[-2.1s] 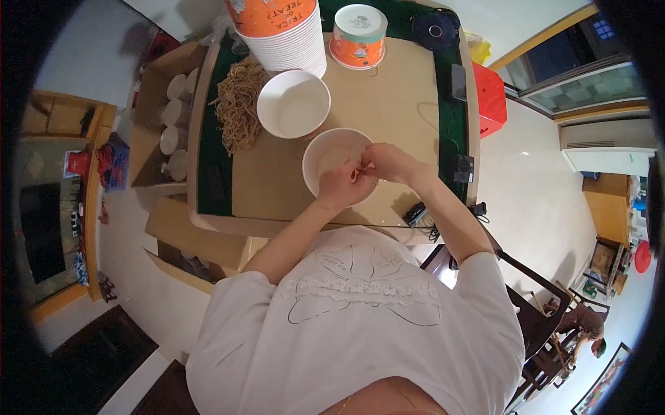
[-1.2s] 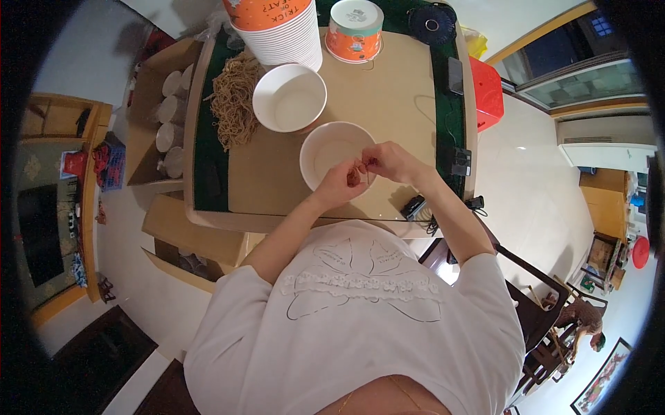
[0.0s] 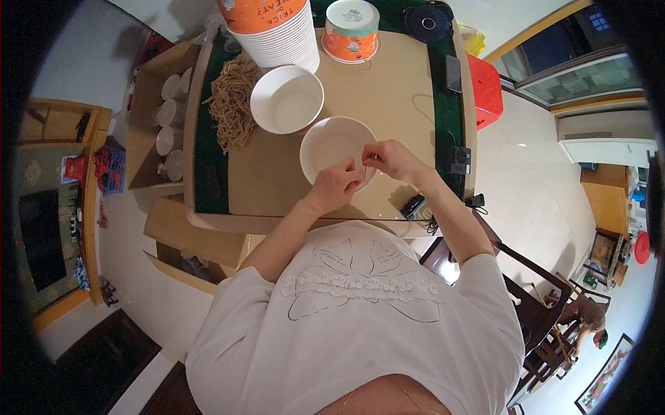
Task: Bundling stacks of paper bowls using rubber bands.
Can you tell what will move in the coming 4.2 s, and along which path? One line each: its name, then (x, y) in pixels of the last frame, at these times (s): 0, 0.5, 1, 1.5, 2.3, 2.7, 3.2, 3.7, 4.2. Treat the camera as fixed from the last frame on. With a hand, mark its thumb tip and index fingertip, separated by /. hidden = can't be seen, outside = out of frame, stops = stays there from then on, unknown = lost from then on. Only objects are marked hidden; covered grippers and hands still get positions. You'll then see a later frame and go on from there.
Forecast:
paper bucket with white interior: (338, 153) (337, 150) (335, 155) (334, 157) (333, 158) (332, 158) (336, 160) (326, 159) (327, 159)
left hand: (353, 182)/(355, 184) (362, 179)/(363, 175) (356, 168)/(355, 172) (356, 168)/(356, 175) (357, 180)/(356, 176) (359, 183)/(357, 181) (358, 181)/(357, 178) (352, 167)/(355, 174) (356, 173)/(358, 173)
right hand: (367, 163)/(368, 160) (367, 166)/(367, 161) (367, 175)/(368, 171) (365, 174)/(367, 170) (367, 165)/(358, 159) (363, 179)/(355, 177) (366, 174)/(363, 171) stops

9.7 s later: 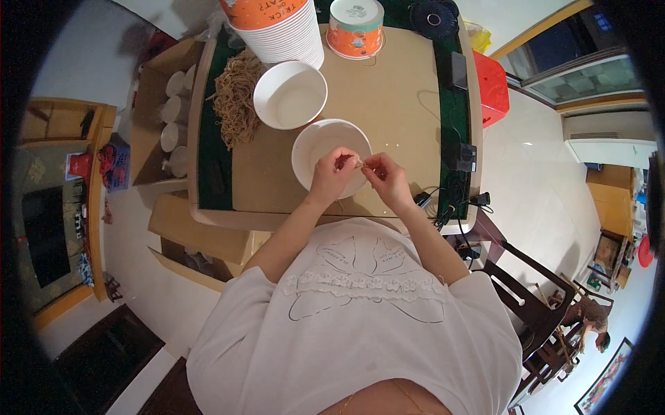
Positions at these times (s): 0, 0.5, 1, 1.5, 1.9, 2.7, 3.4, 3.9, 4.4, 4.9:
paper bucket with white interior: (330, 156) (334, 158) (336, 158) (337, 157) (343, 158) (339, 160) (340, 162) (346, 163) (351, 164) (379, 153)
piece of brown twine: (361, 165) (361, 164) (361, 164) (366, 159) (366, 168) (374, 179) (380, 183) (379, 188) (374, 145) (337, 135)
left hand: (354, 159)/(355, 159) (354, 160)/(355, 161) (357, 160)/(355, 160) (361, 158)/(358, 159) (361, 168)/(357, 167) (363, 189)/(361, 188) (377, 212)/(374, 211) (363, 218)/(361, 218) (356, 135)/(351, 133) (310, 154)/(310, 157)
right hand: (364, 171)/(366, 164) (364, 169)/(365, 167) (365, 169)/(367, 170) (368, 165)/(371, 163) (372, 173)/(371, 171) (380, 180)/(380, 177) (393, 165)/(390, 160) (391, 169)/(392, 168) (386, 172)/(396, 173) (380, 116)/(379, 112)

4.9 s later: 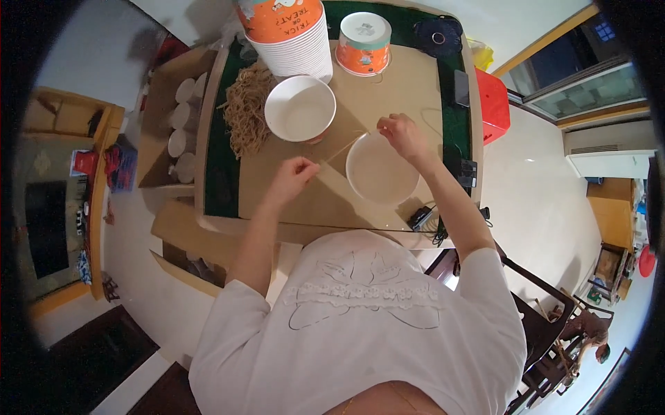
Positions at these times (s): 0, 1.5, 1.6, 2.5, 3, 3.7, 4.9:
paper bucket with white interior: (382, 168) (367, 144) (367, 144) (367, 148) (367, 148) (368, 146) (376, 155)
piece of brown twine: (342, 150) (340, 151) (346, 149) (402, 157) (401, 158) (403, 164) (407, 173)
left hand: (316, 168)/(316, 171) (355, 168)/(356, 161) (364, 166)/(365, 161) (395, 160)/(395, 150) (395, 164)/(395, 154) (398, 158)/(395, 157) (378, 168)/(379, 165)
right hand: (384, 133)/(383, 129) (404, 174)/(413, 138) (403, 174)/(411, 138) (412, 158)/(413, 158) (409, 160)/(411, 159) (407, 171)/(409, 162) (404, 178)/(407, 171)

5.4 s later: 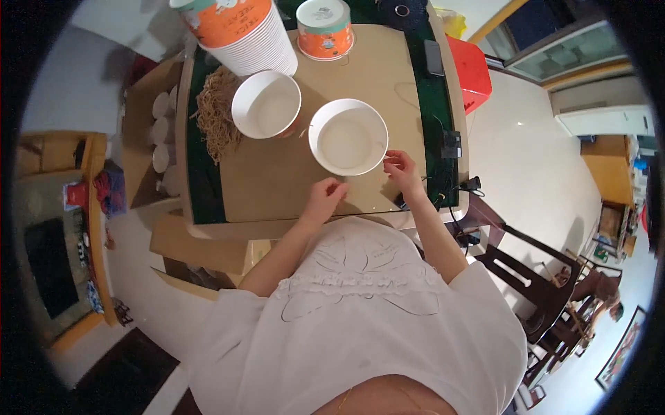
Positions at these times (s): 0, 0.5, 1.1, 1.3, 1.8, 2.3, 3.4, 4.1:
paper bucket with white interior: (348, 137) (341, 136) (348, 125) (347, 125) (354, 125) (354, 125) (366, 109) (351, 139)
piece of brown twine: (383, 157) (371, 164) (368, 156) (369, 156) (370, 156) hidden (373, 143) (376, 163)
left hand: (346, 187)/(346, 189) (343, 188)/(342, 183) (363, 163)/(361, 159) (362, 163)/(362, 160) (365, 164)/(361, 163) (363, 165)/(360, 164) (369, 138)/(366, 134) (368, 173)/(373, 173)
right hand: (385, 163)/(386, 155) (373, 165)/(373, 164) (390, 142)/(383, 131) (382, 127)/(371, 124) (388, 133)/(388, 134) (391, 131)/(388, 132) (385, 141)/(384, 137) (378, 149)/(377, 147)

